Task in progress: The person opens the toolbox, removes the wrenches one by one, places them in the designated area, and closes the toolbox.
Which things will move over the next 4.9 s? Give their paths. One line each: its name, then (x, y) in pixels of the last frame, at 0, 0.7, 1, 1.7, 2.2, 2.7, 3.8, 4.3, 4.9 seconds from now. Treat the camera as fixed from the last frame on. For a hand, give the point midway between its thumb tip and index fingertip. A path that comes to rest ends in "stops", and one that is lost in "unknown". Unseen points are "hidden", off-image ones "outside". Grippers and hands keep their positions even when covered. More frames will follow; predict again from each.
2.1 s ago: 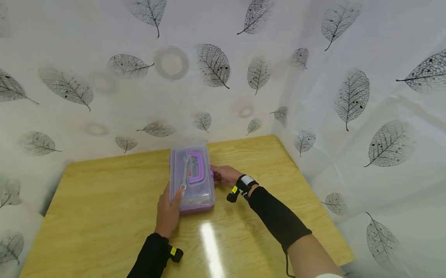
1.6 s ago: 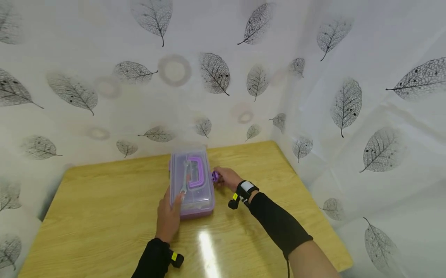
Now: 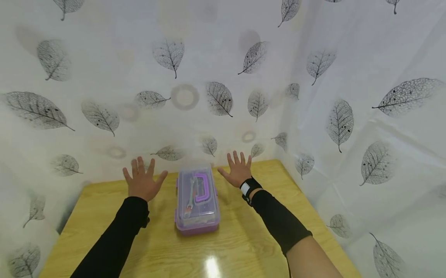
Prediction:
left hand: (158, 167) (156, 167) (155, 169) (164, 179) (176, 202) (171, 206) (124, 236) (129, 237) (171, 193)
right hand: (223, 162) (222, 161) (221, 161) (222, 171) (209, 183) (212, 182) (204, 170) (195, 171) (182, 177)

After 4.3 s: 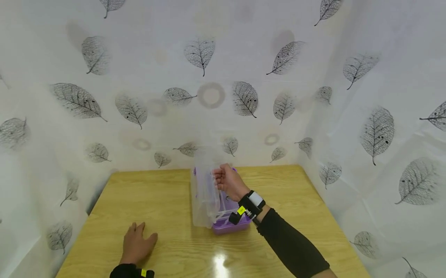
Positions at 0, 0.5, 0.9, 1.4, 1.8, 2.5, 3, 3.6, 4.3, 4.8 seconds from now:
purple toolbox with clear lid: (217, 198) (213, 194) (217, 193) (211, 196) (207, 197) (202, 204) stops
left hand: (149, 227) (192, 190) (200, 190) (175, 190) (159, 206) (147, 196) (160, 167) (163, 169) (171, 175) (205, 200)
right hand: (216, 170) (204, 175) (225, 171) (237, 193) (238, 192) (242, 175) (242, 161) unknown

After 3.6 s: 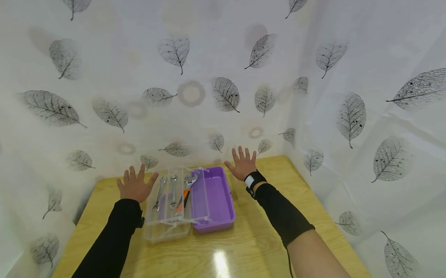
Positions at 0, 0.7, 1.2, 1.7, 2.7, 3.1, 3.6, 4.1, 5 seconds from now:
adjustable wrench with orange and black handle: (186, 193) (186, 193) (186, 193) (189, 188) (193, 181) (175, 174) (168, 176) (193, 179) (246, 209)
left hand: (148, 171) (157, 175) (192, 197) unknown

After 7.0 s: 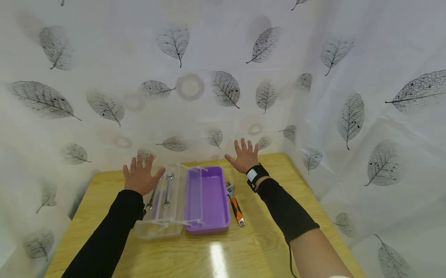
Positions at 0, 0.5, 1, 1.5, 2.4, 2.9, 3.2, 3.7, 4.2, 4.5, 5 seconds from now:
silver open-ended wrench: (168, 191) (168, 191) (168, 191) (168, 186) (189, 173) (246, 181) (244, 197) (244, 195) (244, 197) stops
left hand: (156, 163) (158, 161) (163, 168) (167, 198) (185, 191) (171, 185) (152, 185) (137, 169) (144, 155) (152, 157) (154, 158)

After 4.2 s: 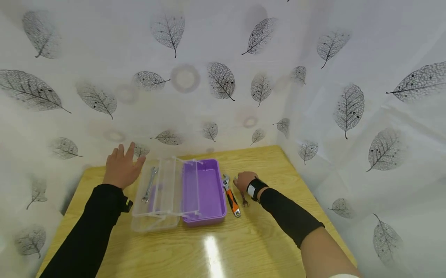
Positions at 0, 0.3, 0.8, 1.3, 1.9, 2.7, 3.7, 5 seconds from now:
silver open-ended wrench: (150, 185) (150, 185) (150, 185) (150, 185) (150, 185) (152, 191) (201, 198) (252, 191)
left hand: (137, 151) (147, 153) (148, 154) (148, 155) (148, 162) (147, 205) (194, 219) (131, 188)

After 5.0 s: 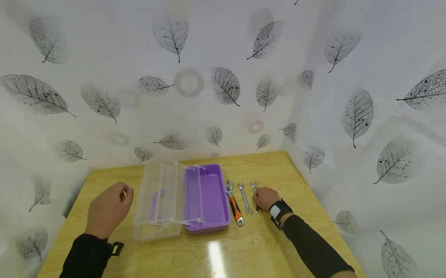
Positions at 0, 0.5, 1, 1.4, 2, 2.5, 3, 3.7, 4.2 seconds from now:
left hand: (133, 193) (146, 161) (149, 156) stops
right hand: (257, 198) (239, 156) (228, 149) (227, 149) (228, 150) (228, 150) (227, 151) (219, 186) (219, 185)

